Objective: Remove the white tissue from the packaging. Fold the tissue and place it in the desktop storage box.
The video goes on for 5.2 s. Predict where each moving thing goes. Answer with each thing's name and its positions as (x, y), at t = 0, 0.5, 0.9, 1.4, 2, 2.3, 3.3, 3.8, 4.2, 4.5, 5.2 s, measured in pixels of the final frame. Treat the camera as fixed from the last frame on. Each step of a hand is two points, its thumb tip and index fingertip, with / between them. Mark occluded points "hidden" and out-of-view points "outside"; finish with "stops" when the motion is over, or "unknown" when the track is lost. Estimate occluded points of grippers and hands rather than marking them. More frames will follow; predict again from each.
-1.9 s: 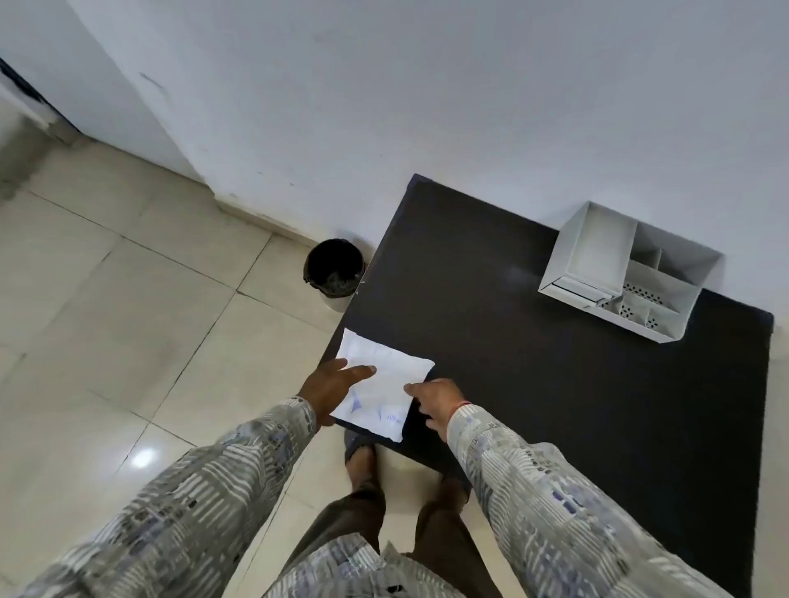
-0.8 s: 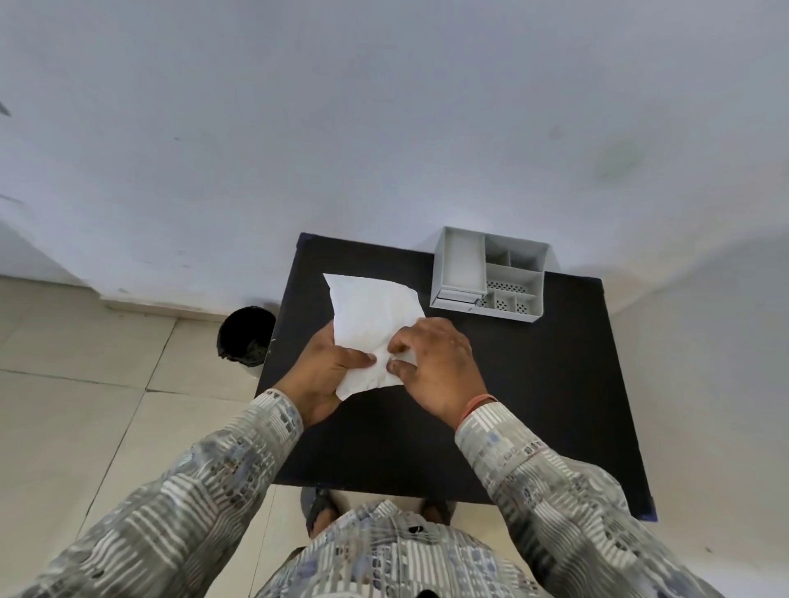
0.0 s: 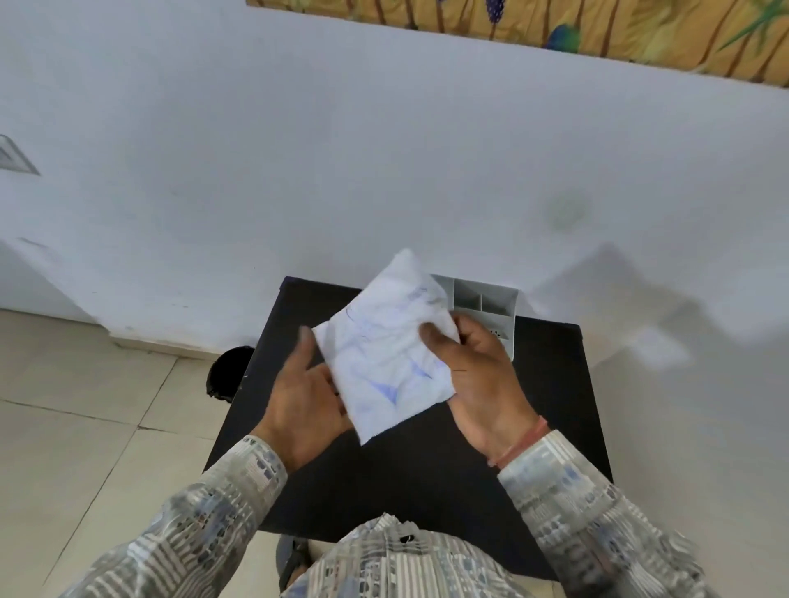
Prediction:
white paper wrapper with blue print: (386, 348) (383, 383) (368, 393) (333, 401) (292, 425) (295, 467) (293, 447) (289, 447) (286, 447) (279, 451) (276, 452)
left hand: (332, 340)/(366, 352) (349, 370)/(351, 344) (340, 357)/(345, 356) (297, 379)/(297, 367) (250, 428)/(258, 414) (255, 454)/(246, 463) (256, 440)/(253, 443) (251, 439)/(248, 440) (245, 439)/(243, 440) (238, 448)/(237, 436) (246, 461)/(236, 446)
right hand: (424, 337)/(419, 335) (469, 355)/(451, 353) (398, 393)/(377, 384) (363, 414)/(346, 408) (330, 437)/(321, 427) (340, 470)/(337, 480) (354, 462)/(362, 463) (363, 469)/(367, 475) (370, 464)/(372, 475) (377, 461)/(379, 470) (383, 462)/(390, 456)

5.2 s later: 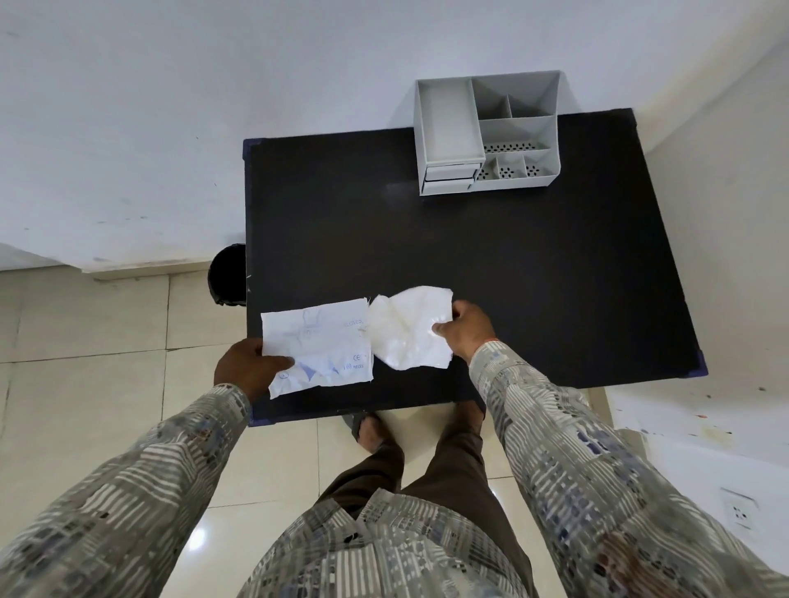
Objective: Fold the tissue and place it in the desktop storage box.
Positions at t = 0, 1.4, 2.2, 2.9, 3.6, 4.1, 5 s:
white tissue: (411, 328) (494, 227) (575, 221) (503, 155) (458, 160) (442, 133) (502, 212)
left hand: (289, 362)/(271, 350) (506, 262)/(503, 239) (608, 266)/(557, 203) outside (449, 169)/(452, 139) (440, 178)/(426, 138) (486, 250)/(483, 225)
right hand: (435, 325)/(440, 317) (530, 256)/(520, 215) (647, 102)/(603, 114) (527, 173)/(519, 153) (455, 157)/(450, 142) (454, 150)/(457, 136) (506, 180)/(505, 173)

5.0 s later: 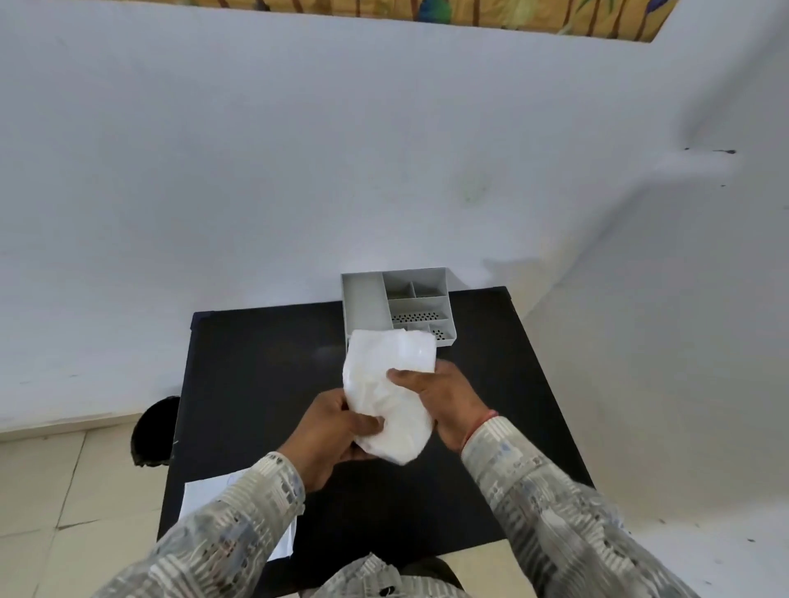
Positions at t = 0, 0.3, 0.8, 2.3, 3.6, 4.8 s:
white tissue: (390, 392) (381, 376) (409, 378) (425, 378) (387, 391) (375, 368)
small grey organizer drawer: (372, 340) (372, 340) (372, 340) (376, 366) (376, 343) (376, 343)
left hand: (379, 424)/(379, 400) (378, 408)/(373, 383) (369, 362)/(376, 388) (372, 396)/(373, 394) (374, 410)/(361, 394) (354, 405)/(352, 394)
right hand: (387, 372)/(391, 362) (434, 316)/(413, 335) (418, 391)/(418, 370) (429, 389)/(433, 374) (402, 402)/(404, 383) (392, 381)/(390, 377)

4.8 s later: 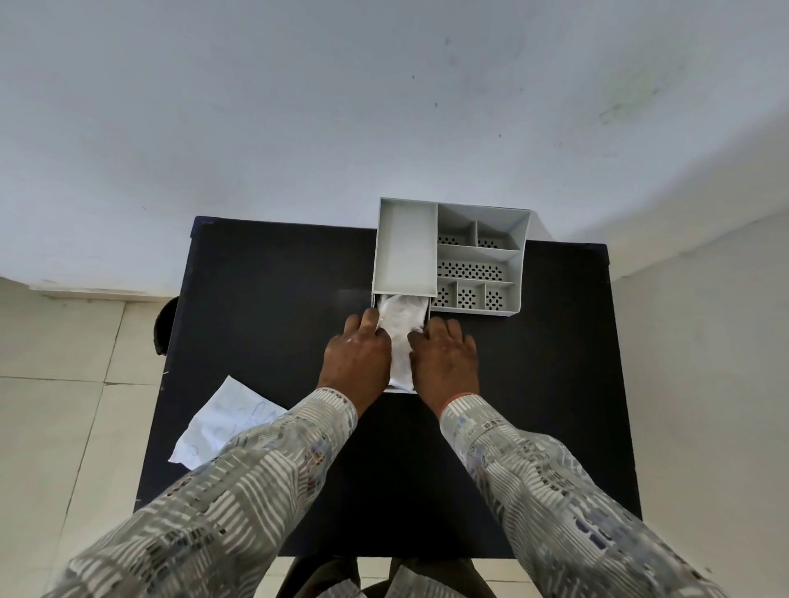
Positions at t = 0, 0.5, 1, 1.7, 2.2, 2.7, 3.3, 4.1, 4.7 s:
white tissue: (401, 339) (400, 333) (402, 328) (401, 327) (403, 323) (400, 320) (402, 315) (400, 310) (401, 306)
small grey organizer drawer: (401, 349) (401, 349) (406, 339) (403, 337) (404, 334) (401, 331) (402, 330) (401, 323) (401, 317)
left hand: (367, 380)/(366, 367) (371, 347)/(378, 322) (407, 371)/(399, 315) (383, 364)/(384, 310) (397, 353)/(388, 301) (376, 355)/(385, 318) (376, 356)/(401, 309) (377, 338)/(393, 304) (377, 331)/(394, 302)
right hand: (420, 361)/(419, 353) (411, 351)/(416, 312) (413, 333)/(413, 312) (418, 348)/(409, 299) (410, 361)/(412, 320) (422, 358)/(412, 322) (418, 358)/(404, 321) (418, 354)/(408, 311) (419, 346)/(410, 308)

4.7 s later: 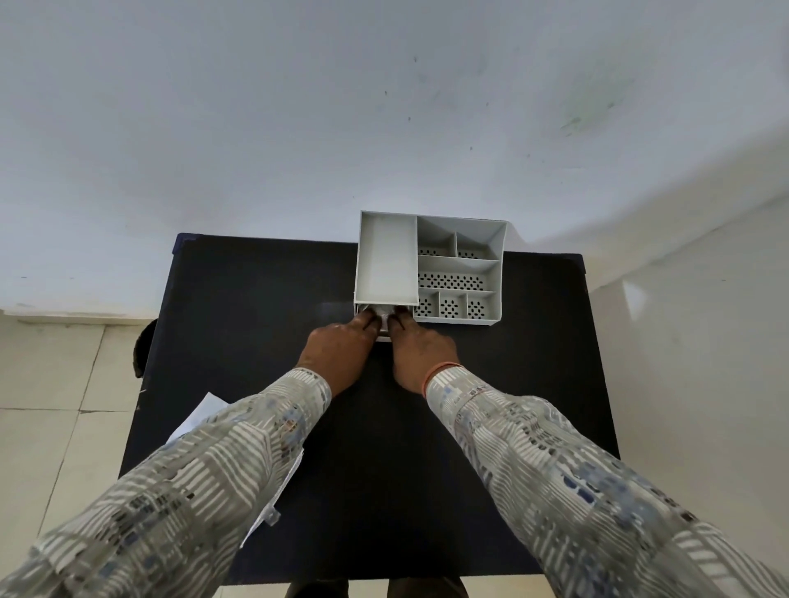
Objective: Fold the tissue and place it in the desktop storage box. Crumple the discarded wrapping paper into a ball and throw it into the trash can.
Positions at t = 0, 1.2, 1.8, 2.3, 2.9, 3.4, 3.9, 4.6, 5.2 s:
white paper wrapper with blue print: (205, 419) (205, 419) (178, 498) outside outside hidden hidden outside (19, 285)
left hand: (360, 341)/(377, 312) (358, 351)/(360, 342) (219, 498)/(192, 452) (71, 457)/(76, 430) outside outside outside outside (46, 302)/(53, 307)
right hand: (402, 354)/(393, 317) (369, 354)/(365, 330) (224, 472)/(235, 454) (87, 429)/(80, 406) outside outside unknown

